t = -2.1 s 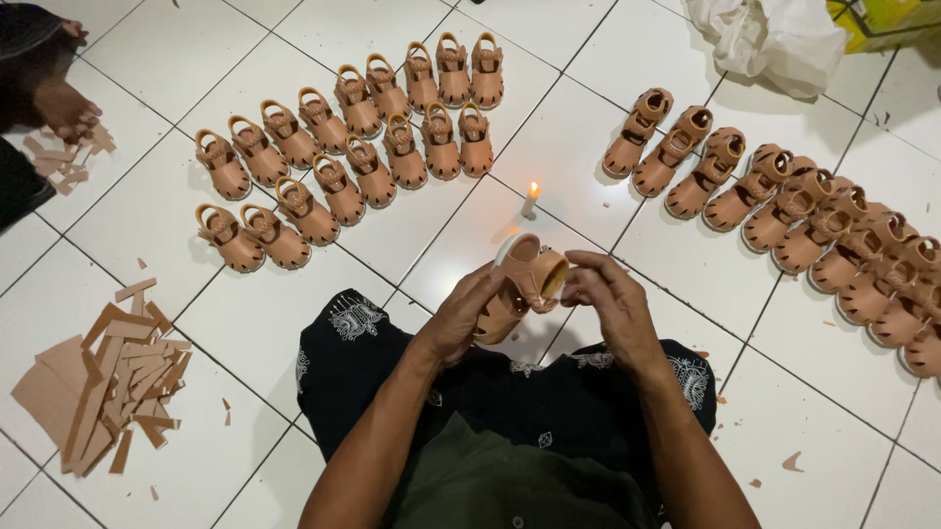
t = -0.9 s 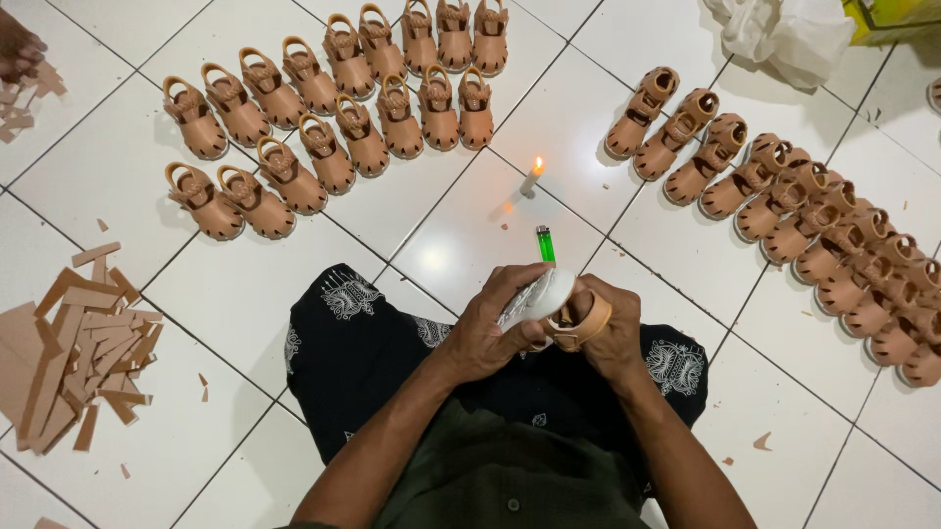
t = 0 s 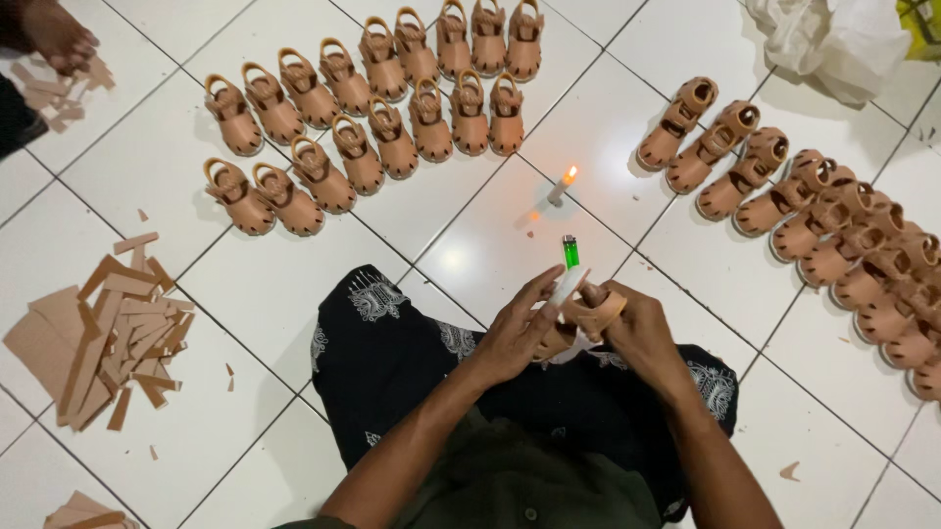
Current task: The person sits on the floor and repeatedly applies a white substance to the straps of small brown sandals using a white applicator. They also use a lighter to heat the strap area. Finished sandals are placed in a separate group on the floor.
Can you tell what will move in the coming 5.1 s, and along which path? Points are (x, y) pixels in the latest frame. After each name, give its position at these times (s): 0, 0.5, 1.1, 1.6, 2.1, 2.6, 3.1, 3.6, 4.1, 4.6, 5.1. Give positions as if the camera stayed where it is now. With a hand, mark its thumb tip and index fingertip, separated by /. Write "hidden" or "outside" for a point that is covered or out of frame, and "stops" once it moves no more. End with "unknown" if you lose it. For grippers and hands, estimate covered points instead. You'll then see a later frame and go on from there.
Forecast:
small brown sandal with white sole: (573, 310) (608, 216) stops
small brown sandal with white sole: (506, 118) (506, 118) (521, 91) (518, 135) (654, 220) (619, 122) (608, 122) (601, 118) (602, 119) (632, 102) (601, 121)
left hand: (552, 306)/(559, 271) (473, 218)/(467, 206) (533, 105)/(523, 68) (520, 112)/(518, 114) (558, 168)/(554, 157) (533, 130)/(535, 115) (528, 135)/(535, 120) stops
right hand: (598, 297)/(590, 314) (667, 241)/(677, 230) (660, 234)/(662, 232) (648, 228)/(644, 225) (683, 224)/(662, 212) (629, 119)/(634, 101) (614, 115)/(624, 102) (604, 111)/(619, 101) (606, 112)/(619, 102) (600, 145)/(650, 87) (602, 152)/(617, 96)

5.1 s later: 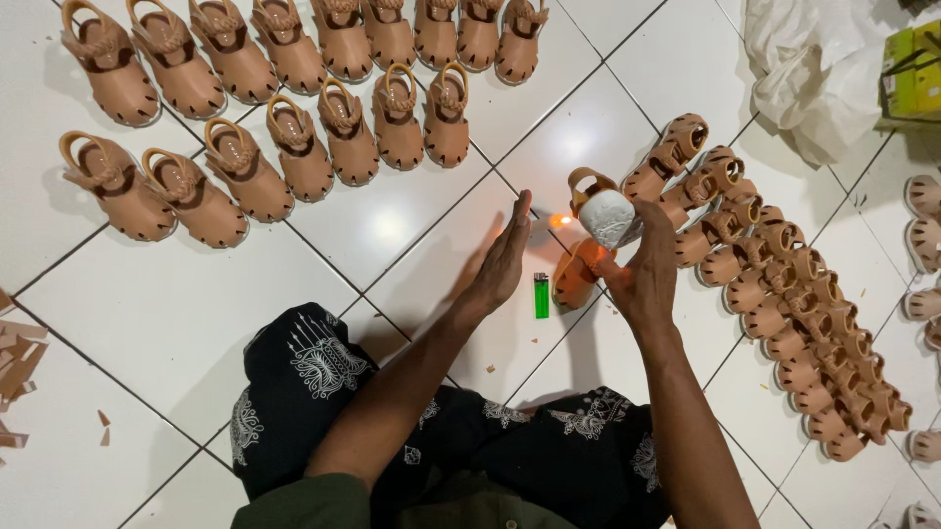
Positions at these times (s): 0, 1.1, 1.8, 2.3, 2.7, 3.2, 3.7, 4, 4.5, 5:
small brown sandal with white sole: (604, 210) (583, 256) (590, 430) (578, 422) (609, 467) (608, 460) (589, 473) (581, 471) (590, 492) (576, 472)
left hand: (520, 220)/(524, 193) (584, 294)/(582, 259) (603, 429)/(581, 384) (568, 432)/(552, 352) outside/(608, 413) (609, 528)/(602, 402) outside/(585, 423) outside/(573, 412) outside/(587, 440) outside/(571, 418)
right hand: (603, 251)/(634, 203) (559, 322)/(582, 268) (649, 430)/(629, 435) (621, 452)/(623, 399) (603, 466)/(611, 427) (620, 429)/(612, 416) (594, 446)/(587, 445) (580, 471)/(576, 443) (590, 481)/(591, 457) (574, 464)/(576, 458)

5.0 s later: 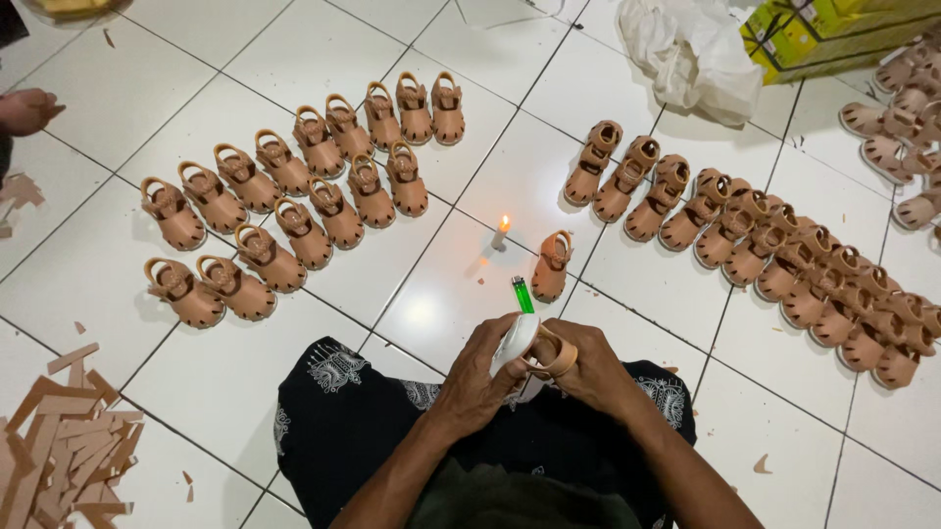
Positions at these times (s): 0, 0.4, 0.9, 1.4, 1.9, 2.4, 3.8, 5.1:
small brown sandal with white sole: (551, 266) (551, 266) (551, 266) (551, 266) (551, 266) (551, 266) (583, 261) (580, 352)
small brown sandal with white sole: (529, 348) (535, 346) (530, 342) (522, 340) (491, 331) (484, 344) (471, 281) (474, 325)
left hand: (523, 363)/(520, 317) (532, 356)/(528, 315) (533, 348)/(523, 307) (516, 335)/(520, 314) (457, 307)/(508, 317) (447, 320)/(504, 322) (452, 285)/(438, 278) (449, 289)/(471, 297)
right hand: (528, 345)/(537, 349) (538, 339)/(540, 337) (520, 350)/(536, 341) (518, 345)/(534, 338) (560, 308)/(538, 298) (508, 363)/(501, 339) (573, 297)/(586, 283) (594, 393)/(572, 328)

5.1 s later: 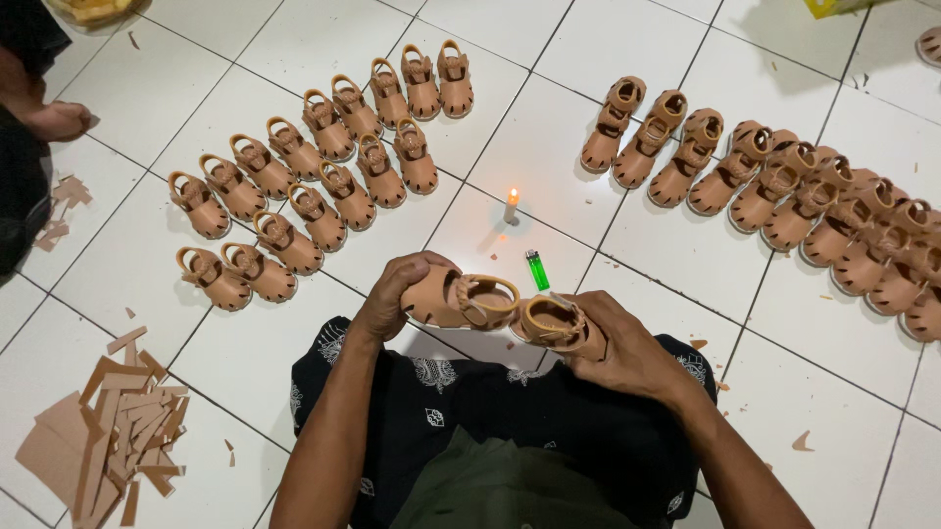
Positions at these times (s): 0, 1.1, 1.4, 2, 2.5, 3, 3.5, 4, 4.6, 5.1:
small brown sandal with white sole: (559, 325) (521, 346) (581, 224) (572, 129) (565, 123) stops
small brown sandal with white sole: (457, 300) (519, 277) (601, 167) (602, 91) (599, 79) stops
small brown sandal with white sole: (454, 81) (454, 81) (454, 81) (454, 81) (454, 81) (460, 77) (479, 42) (537, 275) (526, 295) (550, 306)
small brown sandal with white sole: (421, 84) (421, 84) (421, 84) (421, 84) (421, 84) (425, 75) (434, 42) (477, 254) (439, 241) (439, 241)
left hand: (425, 265)/(453, 273) (476, 254)/(508, 266) (474, 296)/(449, 235) (473, 285)/(451, 223) (476, 291)/(452, 229) (469, 242)/(457, 223) (457, 247)/(438, 214) (431, 213)/(457, 222) (469, 261)/(513, 258) (502, 260)/(534, 260)
right hand: (576, 366)/(556, 301) (524, 325)/(533, 297) (585, 189)/(609, 171) (588, 91)/(596, 84) (549, 69)/(563, 45) (440, 60)/(421, 34) (442, 22)/(436, 7) (516, 261)/(517, 243) (545, 297)/(542, 270) (582, 294)/(542, 292)

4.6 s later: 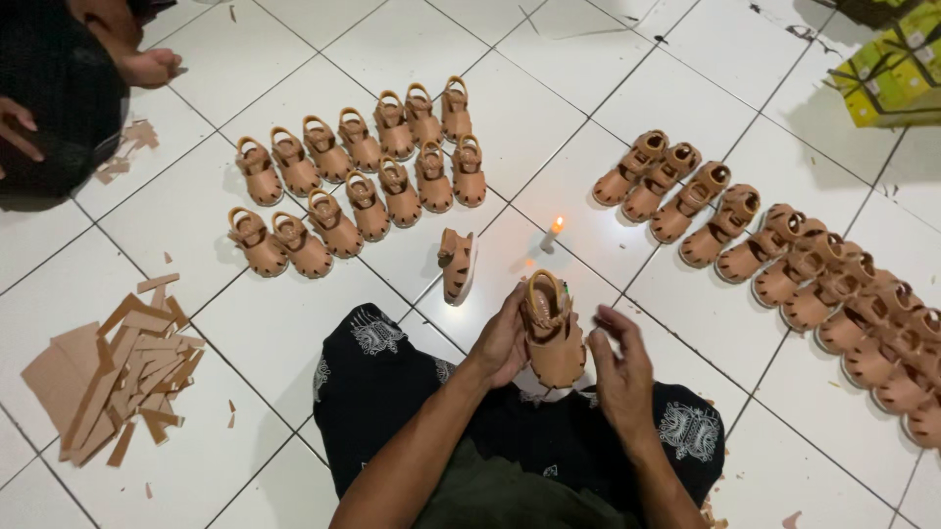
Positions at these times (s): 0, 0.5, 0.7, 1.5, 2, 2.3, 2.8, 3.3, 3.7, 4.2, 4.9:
small brown sandal with white sole: (553, 331) (572, 344) (617, 297) (593, 211) (593, 208) (595, 216) (592, 215) (586, 201) (589, 204) (581, 203) (593, 205)
left hand: (519, 287)/(556, 293) (544, 293)/(570, 299) (532, 258)/(541, 251) (512, 203)/(518, 189) (517, 207)/(523, 194) (515, 207)/(521, 192) (517, 210)/(523, 197) (511, 209)/(520, 194) (513, 211)/(520, 194) (511, 210)/(519, 195) (507, 206)/(515, 196)
right hand: (590, 333)/(588, 309) (616, 339)/(577, 329) (651, 290)/(638, 274) (592, 187)/(601, 182) (593, 188)/(604, 185) (594, 193)/(603, 194) (596, 200)/(610, 191) (570, 215)/(590, 169) (577, 218)/(593, 174) (579, 216)/(585, 171) (581, 195)/(596, 179)

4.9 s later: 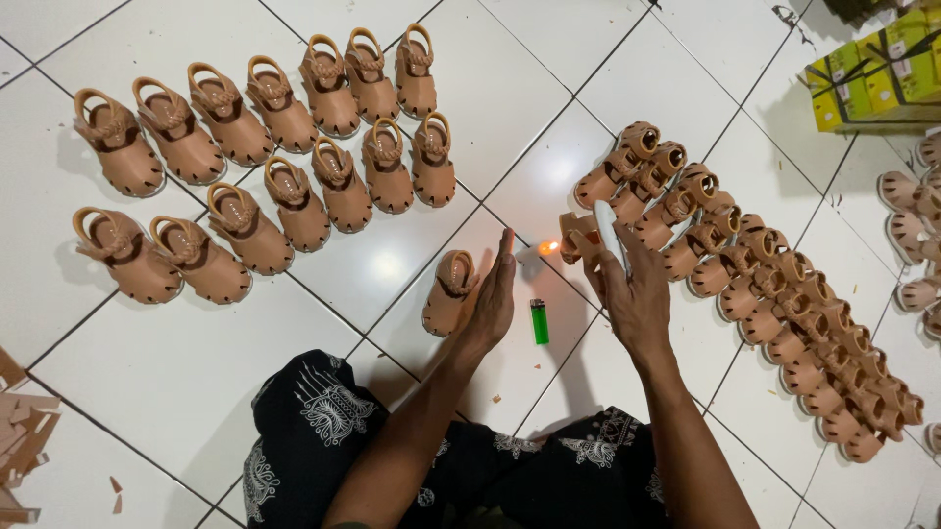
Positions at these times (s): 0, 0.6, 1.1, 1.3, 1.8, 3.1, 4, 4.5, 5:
small brown sandal with white sole: (595, 242) (585, 293) (585, 457) (603, 488) (598, 474) (613, 457) (610, 452) (590, 429) (541, 439)
left hand: (504, 256)/(506, 229) (555, 314)/(551, 274) (602, 462)/(593, 412) (607, 498)/(606, 433) (596, 520)/(594, 425) (608, 502)/(600, 418) (616, 495)/(594, 410) (599, 466)/(578, 392) (505, 394)/(567, 408)
right hand: (604, 256)/(618, 230) (614, 311)/(613, 284) (636, 441)/(618, 439) (648, 463)/(632, 462) (626, 486)/(623, 443) (611, 461)/(611, 458) (611, 434)/(600, 441) (592, 436)/(588, 431) (638, 419)/(609, 400)

